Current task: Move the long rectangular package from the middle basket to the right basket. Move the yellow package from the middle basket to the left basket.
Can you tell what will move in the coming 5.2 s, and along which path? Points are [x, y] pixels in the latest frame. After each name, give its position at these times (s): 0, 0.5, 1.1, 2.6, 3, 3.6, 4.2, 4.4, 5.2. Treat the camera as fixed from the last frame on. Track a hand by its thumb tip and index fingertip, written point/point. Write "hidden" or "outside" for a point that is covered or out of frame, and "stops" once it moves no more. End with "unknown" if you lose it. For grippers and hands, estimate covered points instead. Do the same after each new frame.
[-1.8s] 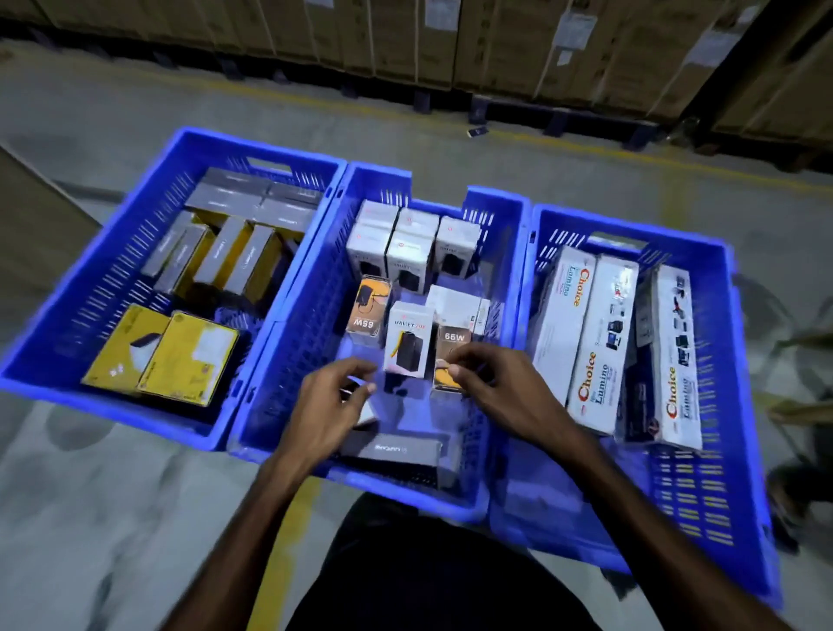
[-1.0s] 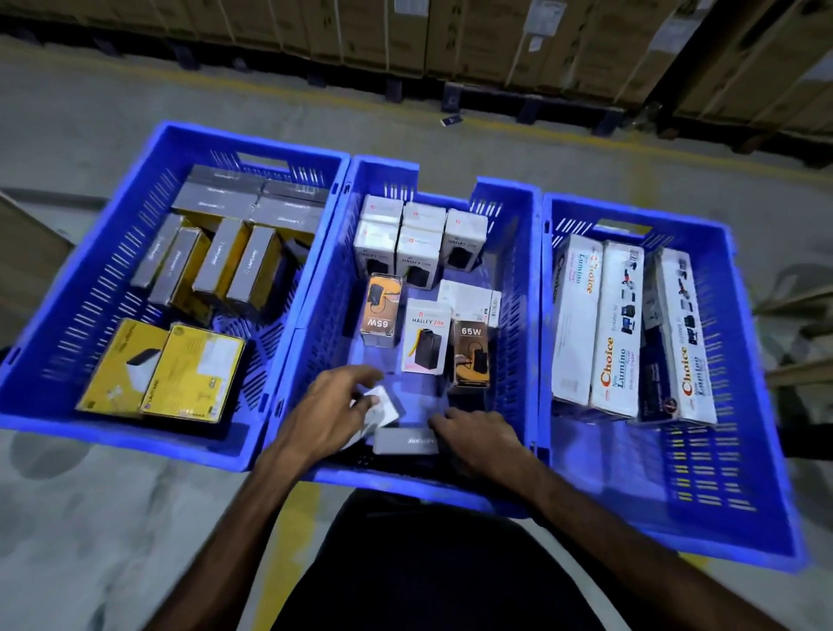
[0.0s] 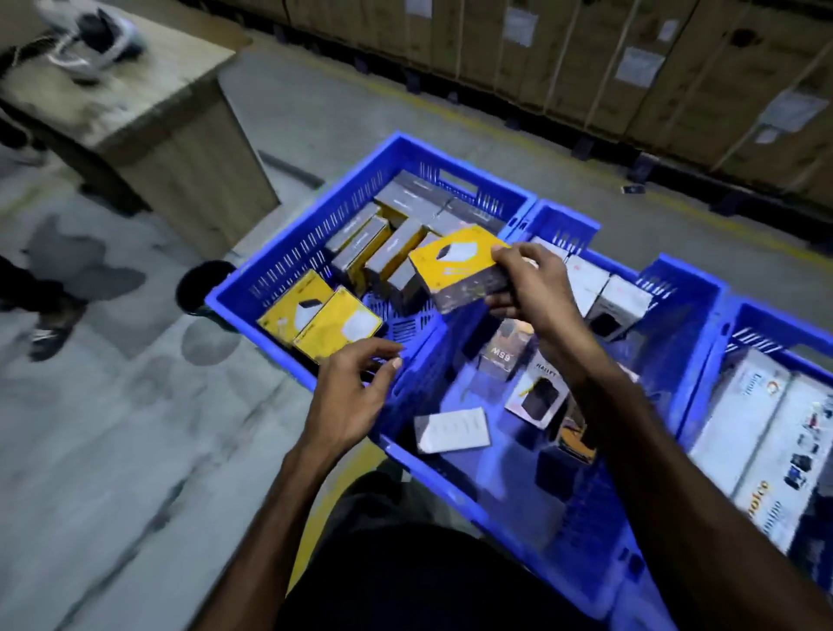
yellow box with gray sides: [458, 265] [386, 340] [378, 373] stops
yellow box with gray sides: [407, 280] [407, 280] [407, 280] [413, 251] [440, 244] [441, 249] [424, 244] stops
yellow box with gray sides: [363, 247] [363, 247] [363, 247] [363, 247] [363, 247] [363, 247] [357, 257] [357, 258] [347, 267]
left hand: [395, 359]/[401, 355] [342, 309]/[348, 308] [383, 274]/[388, 270] [421, 241]/[408, 227] [445, 244]/[438, 234] [446, 265]/[455, 246] [376, 225]/[383, 217] [378, 235]/[383, 218] [360, 253]/[393, 237]
right hand: [494, 249]/[496, 257] [400, 298]/[400, 303] [413, 283]/[412, 292] [428, 297]/[425, 300] stops

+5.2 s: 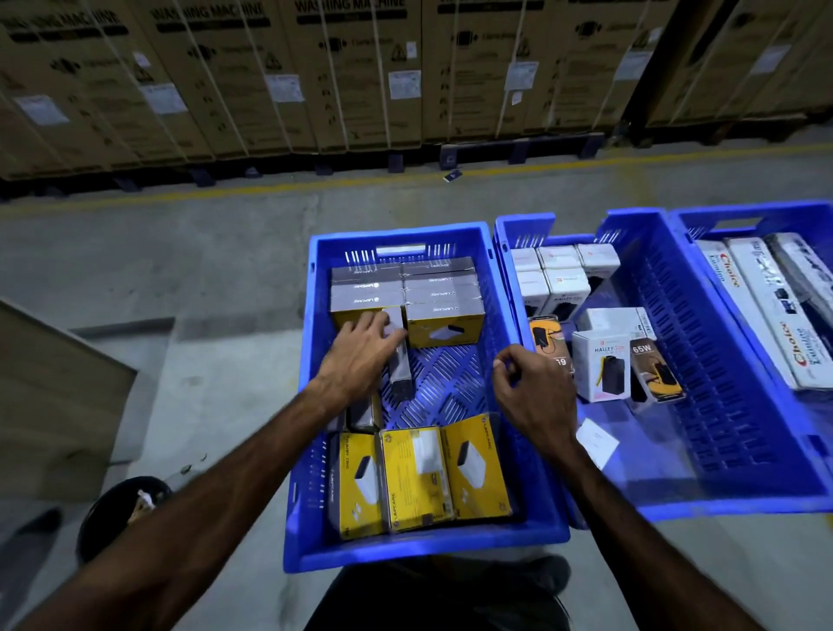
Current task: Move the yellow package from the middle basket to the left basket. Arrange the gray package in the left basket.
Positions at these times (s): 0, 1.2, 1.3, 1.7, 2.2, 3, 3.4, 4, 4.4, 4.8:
yellow box with gray sides: [398, 356] [402, 322] [417, 329] [430, 326] [375, 307] [364, 297] [367, 297] [374, 302] [374, 313] [372, 317]
left hand: [373, 365]/[397, 328] [372, 321]/[385, 291] [386, 323]/[401, 296] [384, 321]/[400, 281] [383, 315]/[387, 276] [374, 312]/[361, 296] [382, 309]/[371, 297] [383, 314]/[380, 303] [385, 327]/[381, 305] [384, 328]/[379, 308]
right hand: [501, 363]/[502, 371] [493, 337]/[492, 358] [480, 317]/[467, 348] [454, 342]/[446, 334] [471, 342]/[461, 330] [504, 354]/[481, 339] stops

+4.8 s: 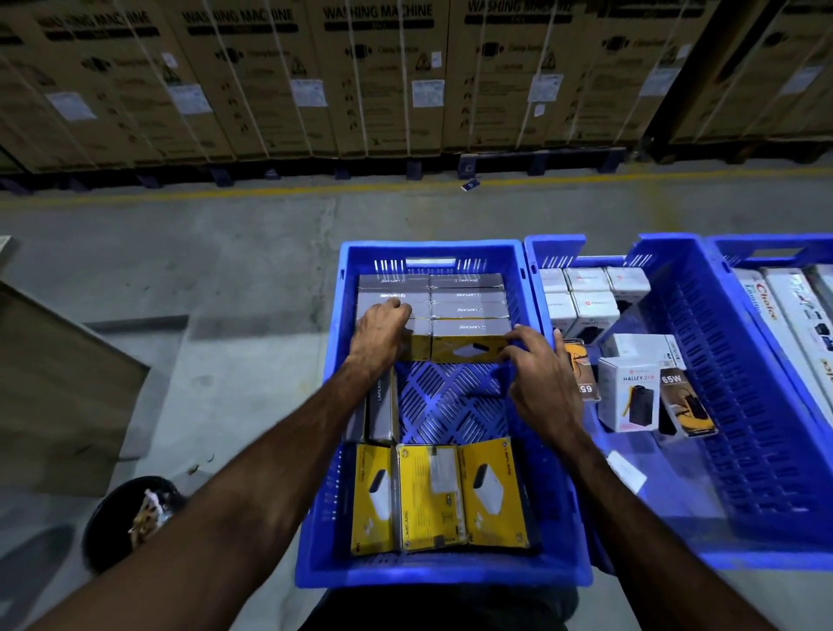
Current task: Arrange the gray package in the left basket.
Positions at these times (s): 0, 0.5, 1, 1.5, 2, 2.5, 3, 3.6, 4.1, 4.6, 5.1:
yellow box with gray sides: [383, 407] [383, 403] [400, 403] [483, 343] [475, 347] [478, 349] [478, 366] stops
yellow box with gray sides: [357, 422] [357, 422] [357, 422] [357, 422] [357, 422] [357, 422] [370, 411] [390, 391] [397, 386] [395, 352] [394, 354]
left hand: [405, 346]/[401, 324] [364, 403]/[394, 383] [407, 393]/[416, 384] [488, 344]/[481, 324] [482, 364]/[481, 338] [482, 361]/[476, 321] [360, 393]/[370, 365] [391, 421]/[374, 349] [385, 392]/[387, 374] [386, 352]/[396, 330] [396, 364]/[391, 338]
right hand: [531, 376]/[510, 369] [528, 378]/[505, 369] [528, 372]/[504, 364] [557, 339]/[539, 335] [549, 342]/[534, 340] stops

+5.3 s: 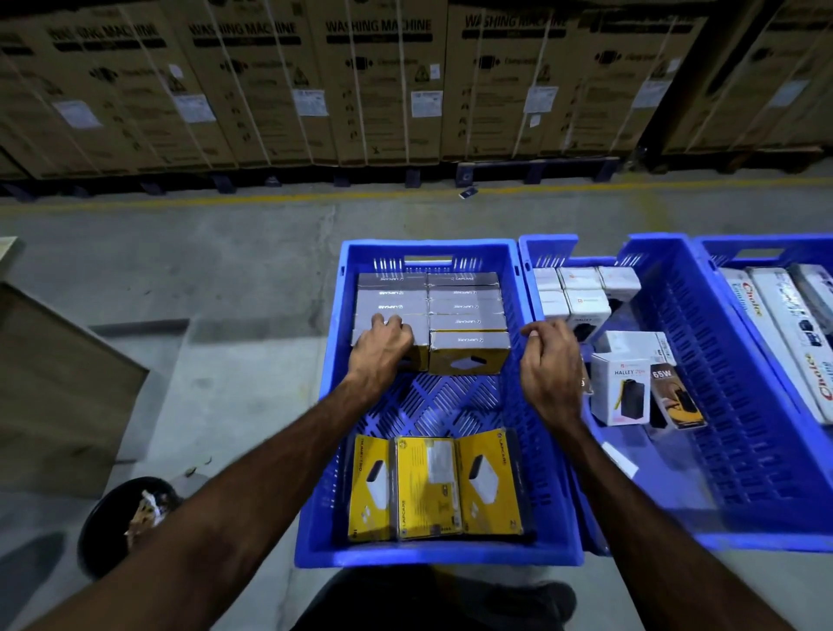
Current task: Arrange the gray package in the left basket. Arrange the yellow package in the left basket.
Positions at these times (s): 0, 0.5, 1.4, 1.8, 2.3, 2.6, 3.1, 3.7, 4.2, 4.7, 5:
yellow box with gray sides: [492, 483] [492, 483] [492, 483] [493, 488] [471, 378] [472, 356] [471, 364] stops
yellow box with gray sides: [427, 487] [427, 487] [427, 487] [427, 487] [427, 487] [427, 487] [427, 487] [427, 487] [435, 488] [434, 480] [428, 450]
left hand: [394, 369]/[389, 342] [439, 384]/[443, 345] [467, 440]/[502, 396] [489, 461]/[510, 433] [441, 382]/[439, 355] [451, 364]/[441, 344] [447, 370]/[437, 360] [421, 446]/[399, 405] [437, 467]/[413, 427] [429, 465]/[407, 440] [418, 445]/[406, 411]
right hand: [537, 336]/[524, 337] [538, 335]/[523, 339] [541, 338]/[525, 341] [542, 337]/[525, 340] [547, 338]/[528, 341] [547, 338]/[528, 341] [544, 339]/[527, 341] [545, 338]/[527, 341] [514, 391]/[524, 400] [518, 392]/[522, 391] [462, 412]/[457, 362]

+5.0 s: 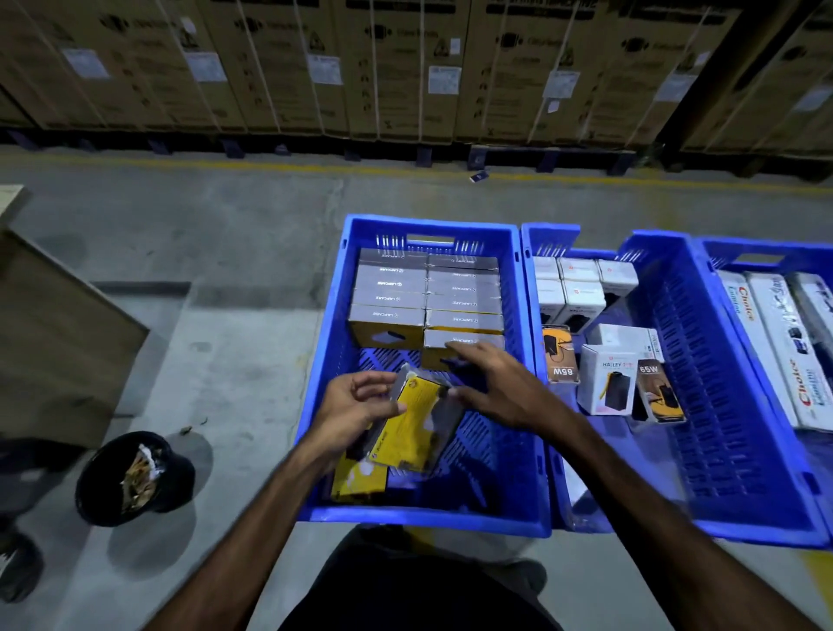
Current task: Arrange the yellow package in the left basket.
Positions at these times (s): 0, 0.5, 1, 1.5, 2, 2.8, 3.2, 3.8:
yellow box with gray sides: [414, 422] [426, 344] [400, 331] [390, 331] [387, 335] [383, 340] stops
left hand: [405, 415]/[396, 384] [388, 349]/[384, 334] [397, 350]/[371, 322] [372, 334]/[388, 315] [396, 353]/[389, 332] [465, 393]/[462, 360] [470, 410]/[459, 372] [363, 428]/[353, 406]
right hand: [450, 388]/[449, 341] [472, 386]/[469, 352] [484, 389]/[488, 344] [510, 388]/[518, 349] [524, 390]/[518, 351] [529, 390]/[519, 355] [528, 390]/[517, 358] [521, 397]/[516, 360]

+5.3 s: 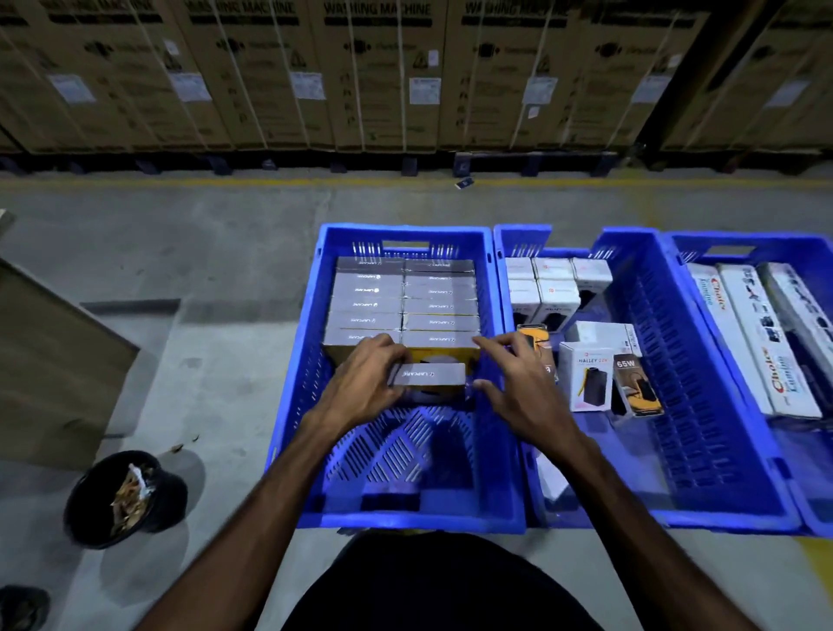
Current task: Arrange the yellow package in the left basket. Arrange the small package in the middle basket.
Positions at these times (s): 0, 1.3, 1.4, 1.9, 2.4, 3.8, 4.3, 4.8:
yellow box with gray sides: [428, 376] [442, 364] stops
white box with black charger picture: [587, 377] [587, 377] [587, 377] [587, 377] [587, 377] [600, 429] [610, 396] [639, 318]
white box with printed label: [605, 337] [605, 337] [605, 337] [605, 337] [605, 337] [632, 401] [683, 404] [683, 404]
left hand: [409, 384]/[408, 363] [438, 380]/[426, 358] [438, 379]/[426, 358] [457, 376]/[443, 364] [569, 409]/[559, 408] [577, 397]/[572, 398] [575, 395]/[575, 393] [574, 395]/[574, 388]
right hand: [479, 385]/[479, 342] [499, 383]/[513, 368] [500, 385]/[515, 369] [561, 420]/[565, 400] [618, 433]/[611, 415] [592, 427]/[586, 388] [618, 390]/[611, 364] [641, 331]/[634, 288]

